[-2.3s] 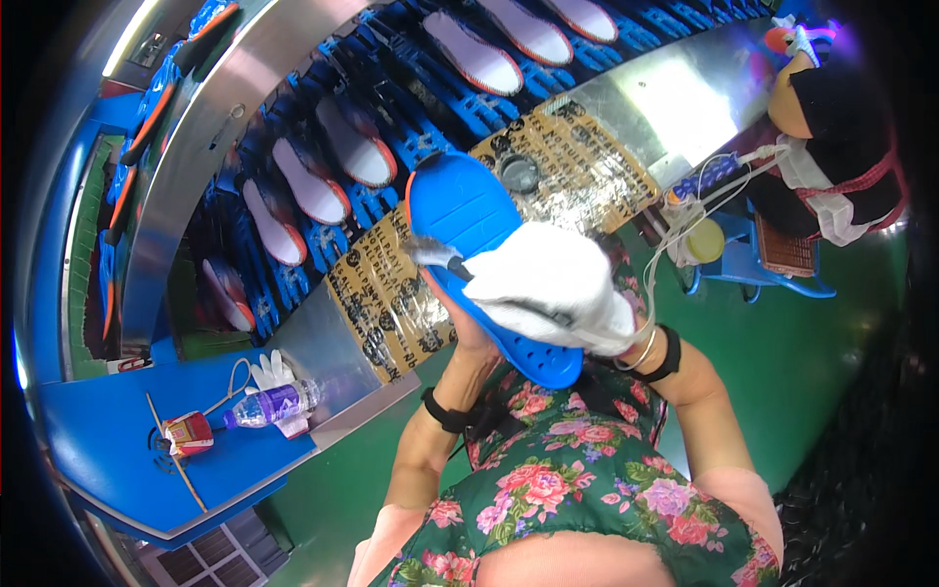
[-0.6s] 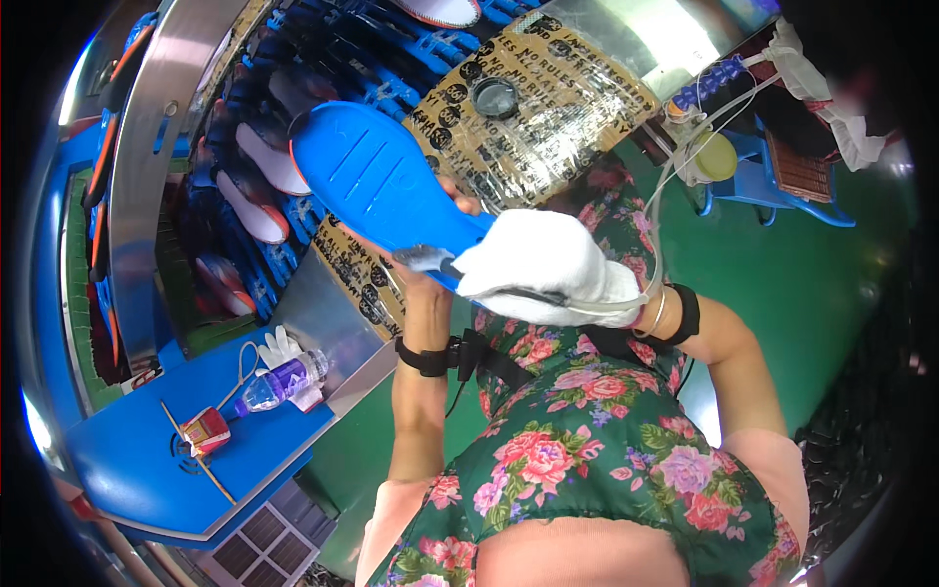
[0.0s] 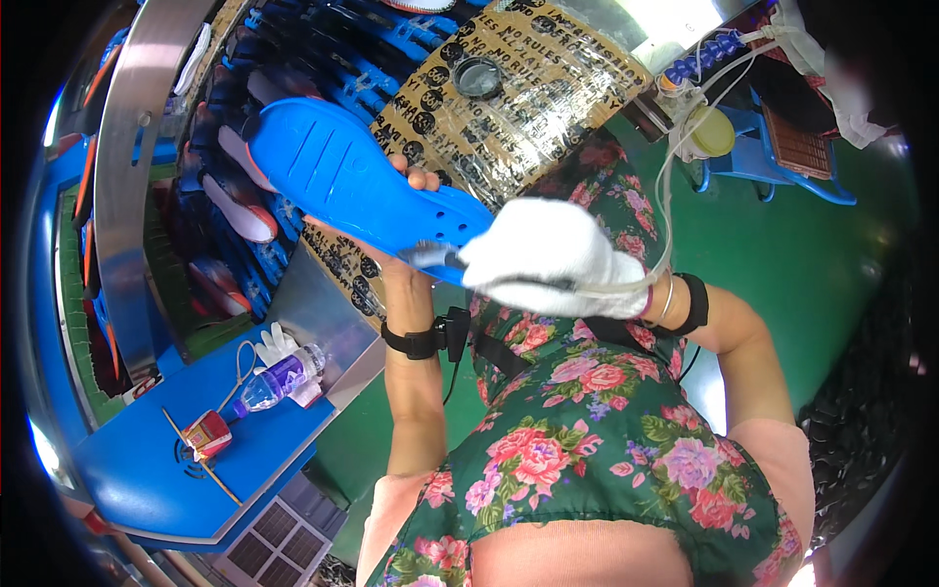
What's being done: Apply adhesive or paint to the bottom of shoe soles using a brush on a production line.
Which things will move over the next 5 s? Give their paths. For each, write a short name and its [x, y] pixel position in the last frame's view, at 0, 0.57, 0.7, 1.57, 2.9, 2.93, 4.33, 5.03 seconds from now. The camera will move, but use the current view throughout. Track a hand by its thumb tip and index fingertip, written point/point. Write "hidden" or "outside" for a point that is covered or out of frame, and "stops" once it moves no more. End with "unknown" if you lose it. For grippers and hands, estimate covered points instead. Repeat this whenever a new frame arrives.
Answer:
glue brush with feed tube: [456, 260] [467, 291] [466, 285] [475, 184] [385, 175] [387, 162] [434, 217] [444, 258]
blue sole with orange rim: [374, 194] [391, 189] [405, 185] [389, 194] [441, 213] [437, 212] [362, 172] [381, 153]
left hand: [307, 229]/[390, 166] [307, 192]/[407, 136] [318, 179]/[424, 137] [343, 207]/[371, 165] [411, 254]/[462, 199] [407, 258]/[460, 201] [328, 222]/[402, 134] [330, 202]/[426, 126]
right hand: [490, 282]/[483, 272] [503, 307]/[491, 298] [504, 313]/[488, 309] [509, 171]/[496, 160] [436, 212]/[409, 191] [438, 198]/[414, 175] [477, 242]/[460, 224] [484, 279]/[467, 277]

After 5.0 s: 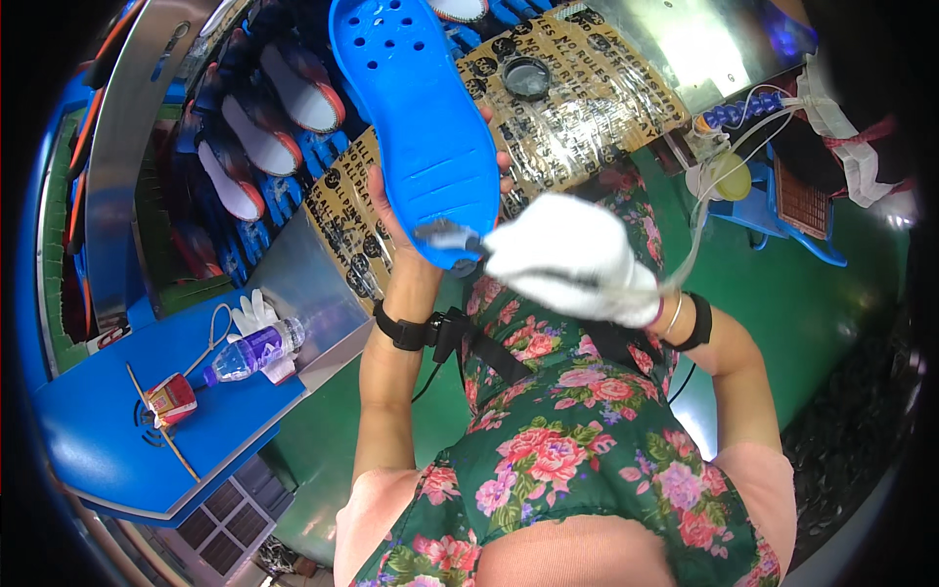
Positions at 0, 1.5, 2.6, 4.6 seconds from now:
glue brush with feed tube: [477, 245] [500, 251] [563, 36] [623, 89]
blue sole with orange rim: [423, 125] [510, 142] [495, 159] hidden
left hand: [358, 164]/[473, 109] [415, 138]/[512, 148] [427, 161]/[527, 154] unknown
right hand: [512, 274]/[499, 268] [545, 285]/[530, 280] [588, 67]/[584, 49] [572, 72]/[569, 58]

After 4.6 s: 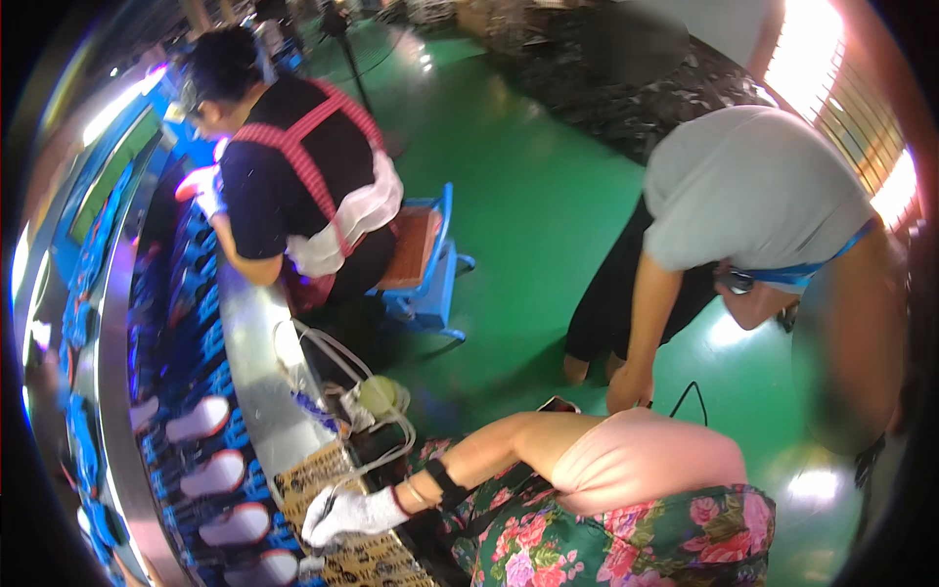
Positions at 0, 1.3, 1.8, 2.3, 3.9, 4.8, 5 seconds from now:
glue brush with feed tube: [326, 506] [329, 529] [311, 555] outside outside outside outside
blue sole with orange rim: hidden hidden [335, 586] [377, 567] outside outside outside
right hand: [318, 540]/[310, 536] [329, 525]/[321, 523] [315, 543]/[302, 541] [338, 579]/[322, 575] outside outside outside

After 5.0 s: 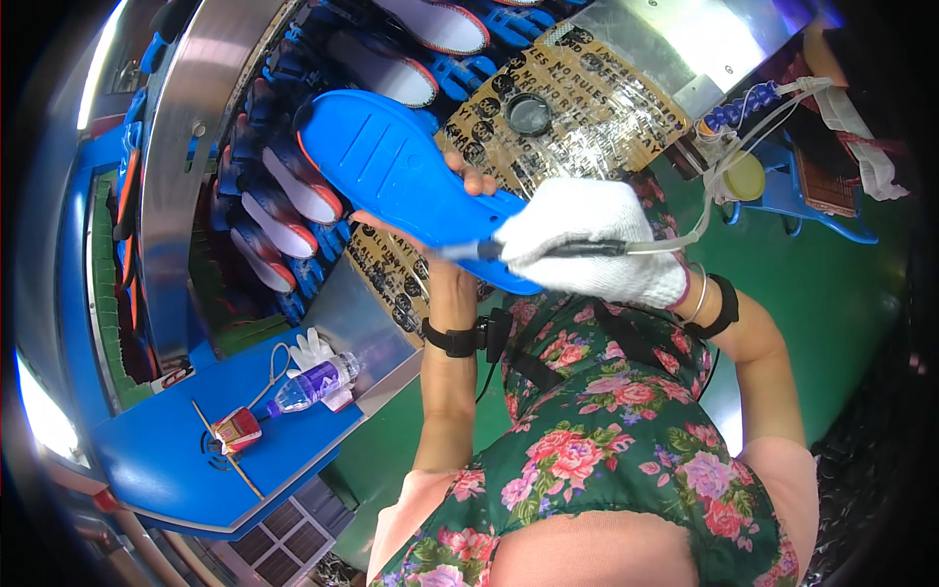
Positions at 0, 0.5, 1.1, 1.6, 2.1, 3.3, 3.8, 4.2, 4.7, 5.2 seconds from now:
glue brush with feed tube: [489, 251] [497, 266] [499, 280] [523, 226] [504, 212] [458, 228] [469, 204] [486, 278] [499, 243] [504, 316]
blue sole with orange rim: [411, 188] [415, 183] [465, 183] [435, 174] [468, 249] [460, 203] [425, 179] [417, 173] [427, 157] [451, 158]
left hand: [356, 223]/[435, 144] [339, 215]/[427, 134] [367, 160]/[495, 130] [389, 168]/[464, 134] [421, 280]/[489, 237] [432, 246]/[487, 193] [403, 223]/[468, 154] [389, 212]/[476, 138] [377, 210]/[479, 134] [376, 202]/[494, 128]
right hand: [524, 268]/[517, 256] [529, 296]/[518, 288] [537, 301]/[523, 300] [552, 219]/[539, 206] [532, 204]/[521, 190] [501, 256]/[481, 242] [513, 243]/[495, 229] [524, 286]/[507, 272] [532, 272]/[523, 263] [537, 317]/[528, 309]

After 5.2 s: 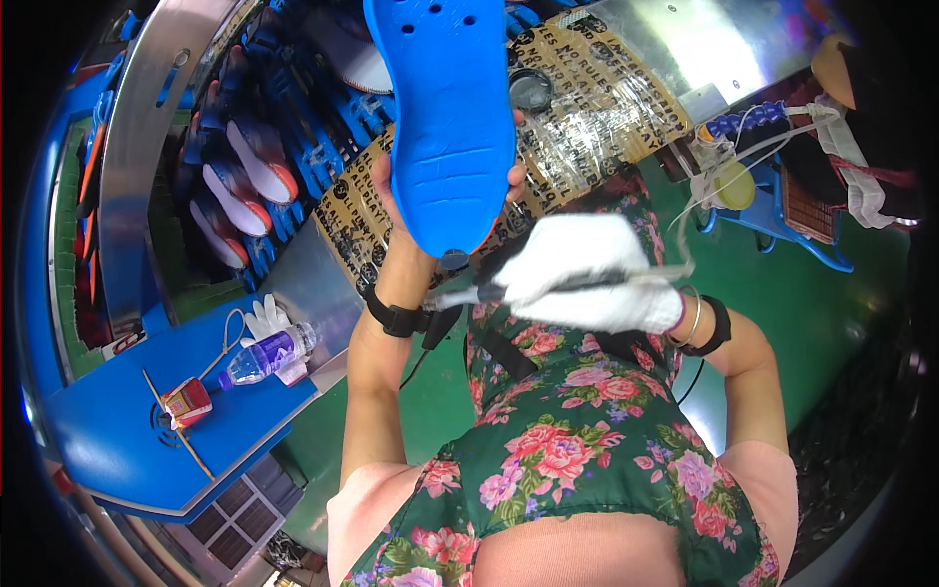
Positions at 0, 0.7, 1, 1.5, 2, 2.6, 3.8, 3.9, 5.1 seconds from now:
glue brush with feed tube: [489, 293] [500, 258] [482, 241] [522, 181] [682, 114] [548, 163] [563, 140] [563, 139] [482, 71]
blue sole with orange rim: [450, 117] [498, 125] [495, 99] [484, 113] [303, 29] hidden hidden hidden hidden
left hand: [360, 156]/[497, 96] [394, 137]/[501, 123] [392, 127]/[497, 108] [422, 139]/[503, 123] [208, 217]/[408, 10] unknown
right hand: [523, 298]/[516, 288] [532, 304]/[512, 296] [524, 284]/[511, 274] [555, 191]/[551, 171] [697, 141]/[707, 116] [571, 167]/[567, 152] [583, 147]/[577, 130] [586, 144]/[580, 128] [521, 112]/[518, 78]

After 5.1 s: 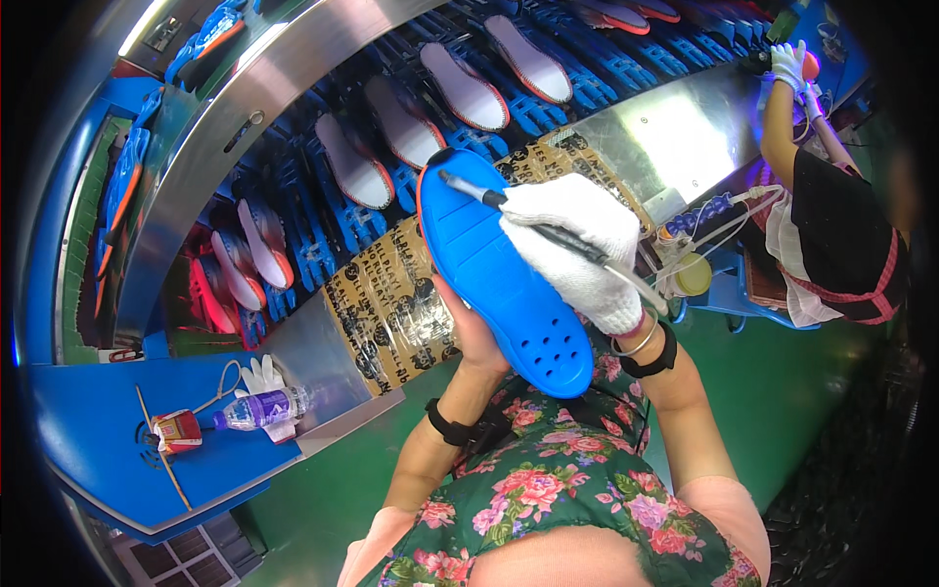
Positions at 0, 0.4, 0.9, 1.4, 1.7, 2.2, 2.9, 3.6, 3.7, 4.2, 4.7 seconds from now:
glue brush with feed tube: [493, 198] [483, 244] [470, 266] [483, 283] [481, 304] [469, 325] [479, 350] [474, 372] [484, 385] [494, 354] [504, 291]
blue sole with orange rim: [499, 274] [494, 294] [475, 278] [456, 276] [440, 268] [409, 251] [405, 247] [447, 262] [456, 269] [458, 265] [438, 308]
left hand: [426, 281]/[493, 238] [429, 294]/[486, 255] [411, 279]/[471, 245] [392, 282]/[461, 250] [371, 286]/[457, 249] [352, 277]/[451, 242] [341, 269]/[438, 236] [373, 228]/[478, 229] [382, 230]/[485, 234] [410, 227]/[478, 233] [371, 322]/[440, 291]
right hand: [516, 230]/[517, 206] [504, 272]/[504, 258] [491, 309]/[478, 296] [509, 308]/[506, 291] [510, 323]/[506, 309] [493, 353]/[486, 348] [501, 370]/[501, 361] [502, 390]/[490, 386] [517, 397]/[507, 395] [515, 356]/[510, 345] [528, 287]/[523, 278]

